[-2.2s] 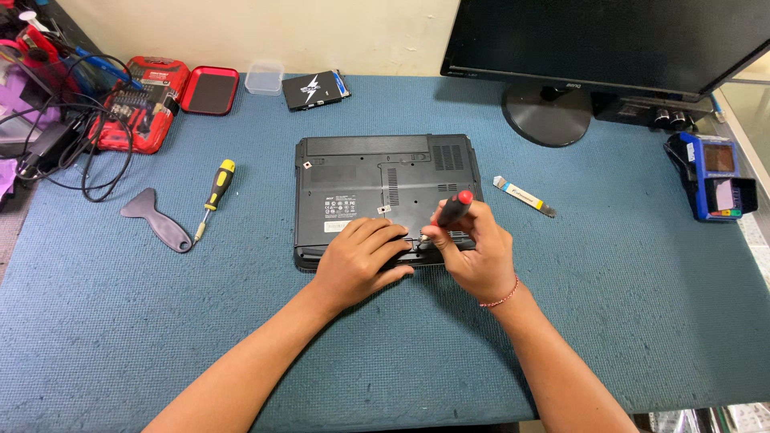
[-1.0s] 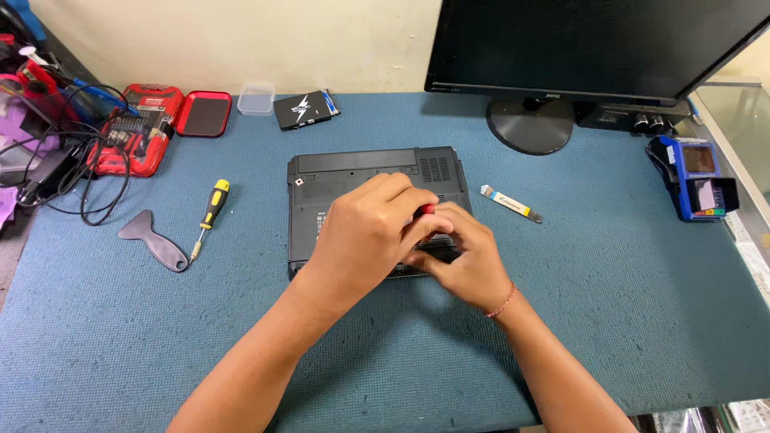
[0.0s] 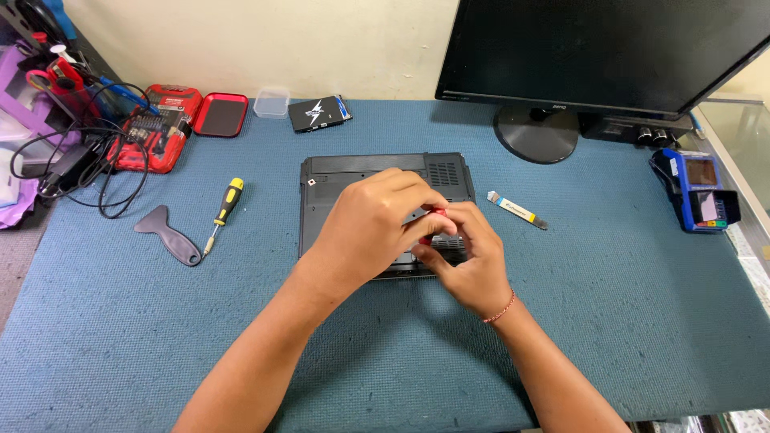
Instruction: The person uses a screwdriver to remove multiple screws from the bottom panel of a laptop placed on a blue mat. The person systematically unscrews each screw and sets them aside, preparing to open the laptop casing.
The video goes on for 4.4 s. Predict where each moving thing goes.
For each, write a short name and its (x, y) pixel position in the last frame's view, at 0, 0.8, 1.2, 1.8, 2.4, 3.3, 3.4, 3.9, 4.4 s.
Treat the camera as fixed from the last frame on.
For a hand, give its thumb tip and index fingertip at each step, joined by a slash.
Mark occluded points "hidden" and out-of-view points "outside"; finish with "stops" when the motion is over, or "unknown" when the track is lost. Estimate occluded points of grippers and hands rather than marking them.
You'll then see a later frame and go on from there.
red and black screwdriver: (432, 226) (428, 224) (424, 221) (432, 225) (435, 228) (447, 216) (468, 206) (505, 197) (506, 202)
left hand: (451, 215)/(437, 213) (450, 226)/(427, 217) (451, 214)/(453, 194) (456, 219)/(430, 213) (452, 231)/(429, 215) (430, 204)/(426, 187) (407, 210)/(414, 197) (410, 224)/(409, 227) (426, 212)/(420, 210)
right hand: (411, 243)/(431, 221) (418, 243)/(425, 223) (421, 242)/(427, 223) (417, 243)/(421, 247) (414, 249)/(423, 244) (437, 232)/(440, 201) (458, 221)/(465, 189) (501, 206)/(515, 177) (498, 210)/(514, 192)

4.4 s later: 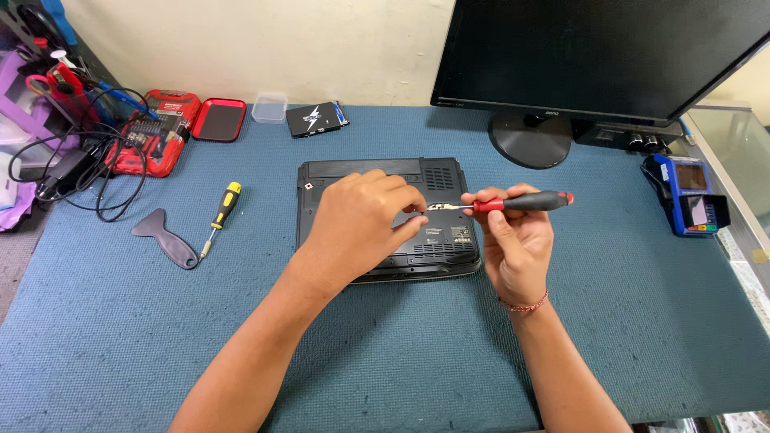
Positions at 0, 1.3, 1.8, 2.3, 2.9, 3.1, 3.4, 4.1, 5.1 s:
red and black screwdriver: (502, 204) (502, 201) (470, 198) (419, 193) (420, 192) (416, 193) (415, 196) (380, 219) (385, 205)
left hand: (422, 214)/(417, 212) (426, 222)/(427, 219) (384, 195)/(384, 193) (380, 188)/(384, 180) (379, 191)/(383, 188) (379, 191)/(383, 188) (380, 190)/(383, 189) (377, 196)/(405, 184) (413, 193)/(378, 192)
right hand: (493, 213)/(509, 195) (499, 208)/(514, 190) (460, 204)/(483, 187) (411, 198)/(427, 175) (415, 194)/(426, 173) (411, 200)/(421, 177) (406, 205)/(417, 180) (379, 237)/(383, 226) (371, 232)/(385, 210)

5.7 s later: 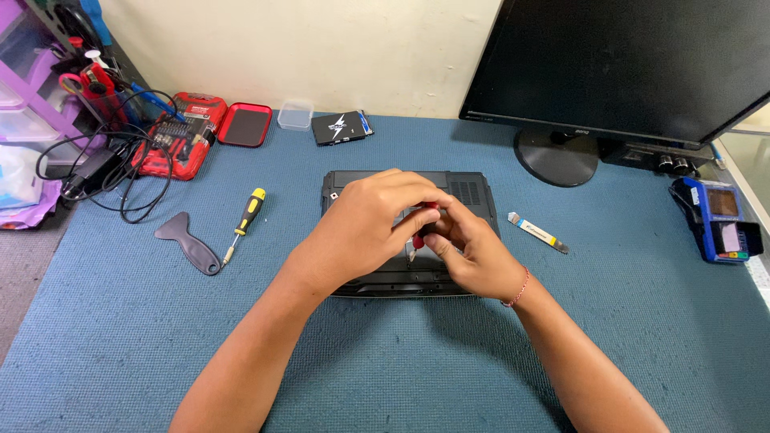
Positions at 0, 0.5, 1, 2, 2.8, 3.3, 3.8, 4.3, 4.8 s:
red and black screwdriver: (422, 232) (427, 224) (422, 229) (420, 232) (420, 233) (420, 230) (424, 230) (424, 234) (465, 201)
left hand: (436, 212)/(445, 208) (456, 227)/(432, 207) (427, 211)/(435, 201) (438, 209)/(429, 210) (434, 215)/(427, 211) (429, 215)/(438, 201) (452, 230)/(429, 206) (439, 222)/(424, 221) (409, 207)/(406, 209)
right hand: (428, 237)/(415, 200) (412, 242)/(423, 221) (420, 235)/(413, 208) (411, 252)/(411, 218) (411, 263)/(410, 231) (418, 244)/(411, 217) (418, 246)/(418, 238) (407, 254)/(415, 239) (451, 218)/(454, 174)

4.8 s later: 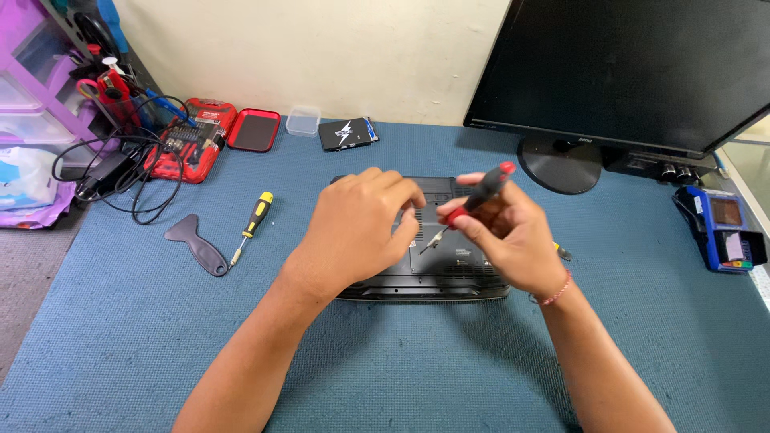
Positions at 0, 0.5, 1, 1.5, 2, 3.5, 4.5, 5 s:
red and black screwdriver: (469, 206) (532, 178) (534, 181) (522, 191) (548, 170) (515, 201) (528, 199) (537, 200)
left hand: (414, 211)/(412, 213) (442, 229)/(430, 220) (439, 216)/(429, 218) (450, 215)/(447, 210) (456, 240)/(460, 195) (528, 196)/(553, 162) (575, 188)/(575, 153) (553, 188)/(556, 175)
right hand: (456, 222)/(458, 179) (533, 183)/(549, 150) (533, 187)/(549, 155) (508, 199)/(531, 171) (539, 176)/(558, 147) (503, 217)/(509, 207) (522, 214)/(523, 187) (518, 219)/(522, 184)

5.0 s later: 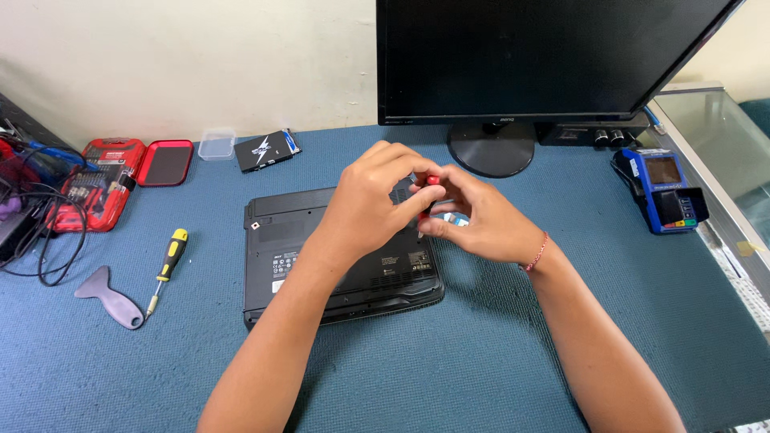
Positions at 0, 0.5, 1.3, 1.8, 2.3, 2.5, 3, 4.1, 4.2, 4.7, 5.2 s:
red and black screwdriver: (428, 203) (425, 204) (428, 204) (425, 206) (422, 204) (422, 204) (423, 205) (426, 203) (425, 202) (431, 196) (487, 152)
left hand: (438, 190)/(439, 174) (433, 181)/(450, 151) (437, 188)/(450, 151) (445, 192)/(433, 182) (426, 186)/(441, 166) (438, 189)/(436, 178) (425, 186)/(441, 167) (447, 198)/(422, 188) (450, 197)/(421, 179) (413, 167)/(400, 160) (391, 221)/(402, 202)
right hand: (415, 226)/(417, 186) (420, 213)/(415, 176) (419, 217)/(416, 175) (407, 231)/(415, 199) (423, 212)/(408, 178) (410, 228)/(414, 184) (431, 211)/(412, 175) (416, 226)/(421, 211) (415, 220)/(414, 195) (430, 206)/(419, 166) (493, 152)/(508, 107)

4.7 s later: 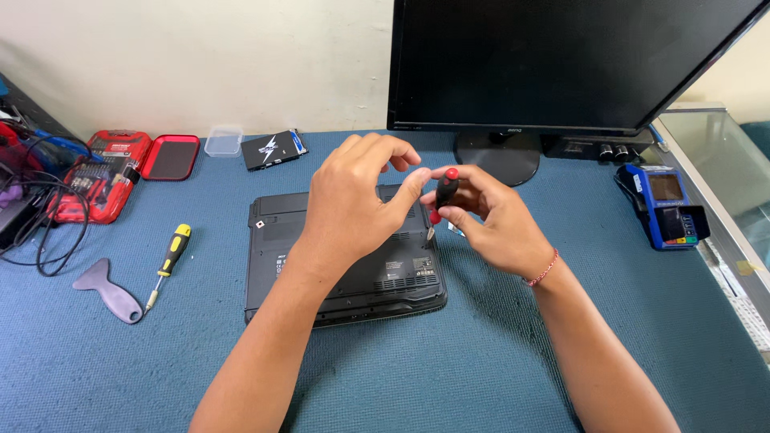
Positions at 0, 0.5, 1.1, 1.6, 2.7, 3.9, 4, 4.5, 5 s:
red and black screwdriver: (442, 202) (500, 160) (513, 160) (510, 164) (420, 199) (372, 217) (373, 218) (369, 221) (361, 226)
left hand: (427, 172)/(415, 165) (400, 224)/(412, 206) (423, 191)/(422, 183) (439, 197)/(438, 191) (369, 230)/(372, 220) (353, 229)/(352, 227) (352, 230)/(352, 227) (352, 225)/(356, 213) (366, 206)/(369, 204)
right hand: (440, 211)/(431, 172) (507, 161)/(523, 118) (522, 153)/(545, 137) (519, 158)/(544, 146) (416, 204)/(420, 185) (358, 232)/(368, 221) (359, 234)/(371, 223) (355, 238)/(365, 230) (364, 234)/(363, 233)

